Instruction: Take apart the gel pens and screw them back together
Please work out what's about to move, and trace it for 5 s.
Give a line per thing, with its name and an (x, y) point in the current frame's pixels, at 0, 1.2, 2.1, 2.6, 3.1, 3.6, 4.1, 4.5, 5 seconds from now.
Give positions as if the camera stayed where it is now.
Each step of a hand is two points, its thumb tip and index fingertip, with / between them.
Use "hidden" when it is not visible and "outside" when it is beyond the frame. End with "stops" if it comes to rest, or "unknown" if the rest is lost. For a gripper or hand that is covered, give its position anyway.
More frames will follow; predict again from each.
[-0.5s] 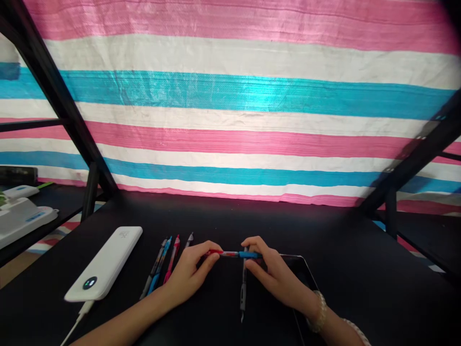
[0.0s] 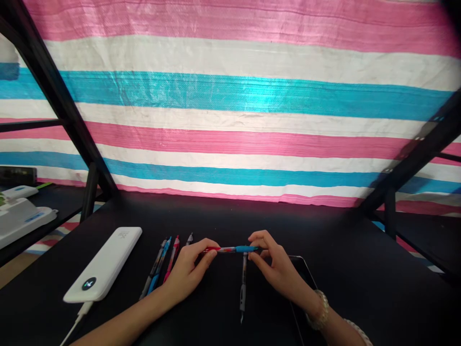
red gel pen with blue grip: (232, 250) (232, 256) (227, 254) (222, 249) (215, 248) (206, 268) (203, 267) (203, 266) (179, 256)
left hand: (216, 249)/(222, 254) (214, 255)/(224, 254) (217, 251)/(216, 252) (211, 238)/(211, 240) (205, 231)/(209, 225) (210, 235)/(211, 224) (211, 237)/(210, 229) (212, 237)/(208, 229) (198, 222)/(194, 214)
right hand: (250, 251)/(248, 243) (250, 246)/(264, 274) (246, 255)/(256, 278) (244, 255)/(248, 281) (245, 253)/(247, 274) stops

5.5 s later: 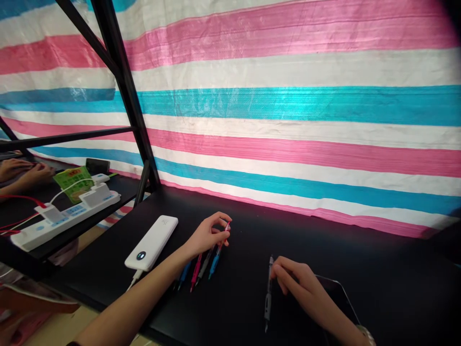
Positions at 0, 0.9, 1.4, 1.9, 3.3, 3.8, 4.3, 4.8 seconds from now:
red gel pen with blue grip: (219, 251) (227, 233) stops
gray gel pen: (269, 293) (262, 291) (259, 272) (254, 269) (256, 253) (256, 254) (257, 258) (257, 260)
left hand: (233, 232)/(232, 222) (257, 291)/(267, 295) (253, 271)/(263, 271) (253, 273)/(246, 276) (245, 246)/(245, 248) (244, 246)/(244, 248) (245, 248)/(245, 251) (247, 251)/(246, 254)
right hand: (271, 263)/(274, 285) (285, 249)/(283, 263) (269, 271)/(276, 289) (268, 271)/(270, 281) (274, 262)/(275, 266) (275, 260)/(277, 275) (273, 261)/(278, 277) (271, 270)/(272, 274)

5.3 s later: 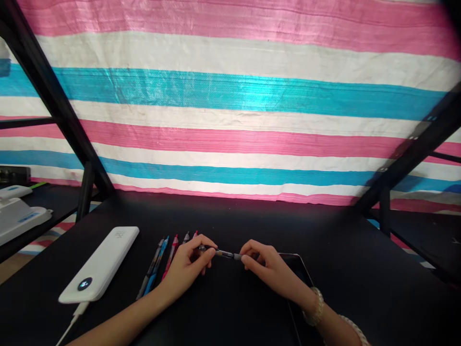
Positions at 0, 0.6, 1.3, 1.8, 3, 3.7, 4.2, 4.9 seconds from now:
gray gel pen: (227, 254) (227, 253) (227, 244) (223, 237) (228, 248) stops
left hand: (216, 249)/(216, 251) (215, 248)/(216, 249) (208, 238)/(209, 243) (203, 235)/(204, 240) (214, 242)/(213, 245) stops
right hand: (241, 257)/(242, 263) (242, 254)/(243, 260) (248, 247)/(249, 251) (256, 237)/(259, 242) (246, 253)/(246, 252) (244, 253)/(247, 260) stops

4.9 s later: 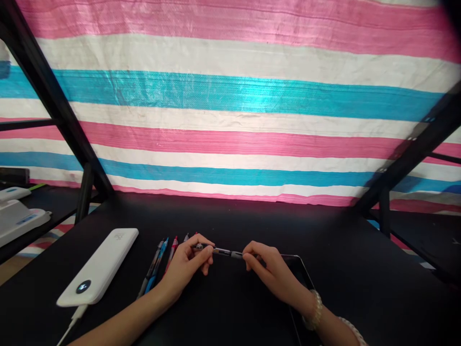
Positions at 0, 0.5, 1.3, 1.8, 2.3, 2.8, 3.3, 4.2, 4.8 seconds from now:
gray gel pen: (225, 252) (225, 252) (225, 255) (225, 257) (221, 252) (211, 266) (211, 273) stops
left hand: (216, 246)/(214, 249) (216, 245)/(214, 249) (217, 247)/(215, 251) (216, 247)/(214, 251) (212, 242)/(213, 241) (210, 238)/(205, 222) (212, 242)/(209, 230) (212, 244)/(209, 233) (213, 244)/(210, 235)
right hand: (244, 256)/(245, 263) (241, 260)/(242, 261) (241, 260)/(252, 275) (239, 265)/(250, 279) (240, 262)/(243, 276) (242, 256)/(243, 269) (241, 259)/(242, 272) (240, 264)/(243, 275) (241, 266)/(243, 276)

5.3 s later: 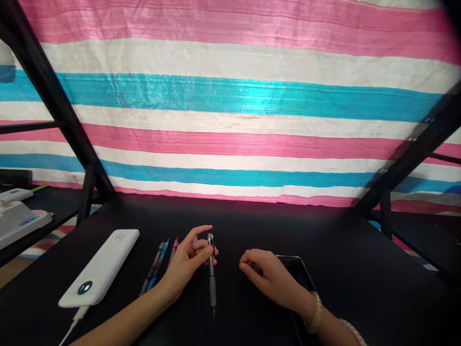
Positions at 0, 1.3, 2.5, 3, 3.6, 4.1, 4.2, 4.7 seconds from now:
red gel pen with blue grip: (196, 235) (196, 235) (233, 266) (239, 263) (241, 276) stops
gray gel pen: (212, 274) (187, 274) (234, 276) (242, 278) (245, 287) stops
gray gel pen: (151, 272) hidden (212, 259) (218, 260) (217, 262) (210, 293) stops
blue gel pen: (158, 269) hidden (218, 255) (223, 256) (223, 259) (221, 288) stops
pink gel pen: (174, 249) (174, 249) (224, 257) (228, 259) (227, 259) (226, 287) stops
gray gel pen: (186, 239) (186, 239) (230, 255) (233, 256) (236, 258) (233, 281) stops
left hand: (215, 245)/(212, 229) (200, 249)/(204, 235) (234, 316)/(243, 277) (247, 313)/(251, 271) (238, 312)/(250, 281) (195, 270)/(199, 255) (179, 252)/(182, 238) (221, 235)/(232, 237)
right hand: (242, 263)/(245, 274) (251, 246)/(249, 255) (262, 234)/(257, 238) (262, 232)/(258, 237) (267, 230)/(263, 233) (279, 220)/(274, 223) (278, 219)/(274, 223) (274, 225)/(270, 228)

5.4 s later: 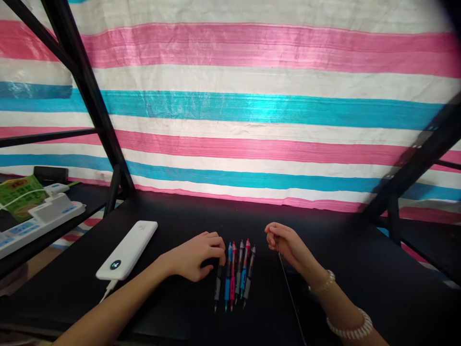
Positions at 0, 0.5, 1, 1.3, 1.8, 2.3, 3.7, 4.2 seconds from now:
gray gel pen: (218, 278) (218, 278) (220, 275) (233, 246) (236, 252) (235, 236) stops
left hand: (209, 268)/(223, 268) (209, 261)/(222, 262) (219, 262)/(223, 270) (224, 248)/(229, 246) (231, 257)/(227, 260) (221, 238)/(223, 236) (219, 238)/(221, 236) (218, 237)/(221, 236)
right hand: (269, 228)/(267, 232) (268, 229)/(265, 233) (266, 230)/(264, 236) (257, 239)/(251, 250) (250, 248)/(257, 265) (256, 239)/(258, 251) (257, 234)/(260, 249) (257, 234)/(261, 250)

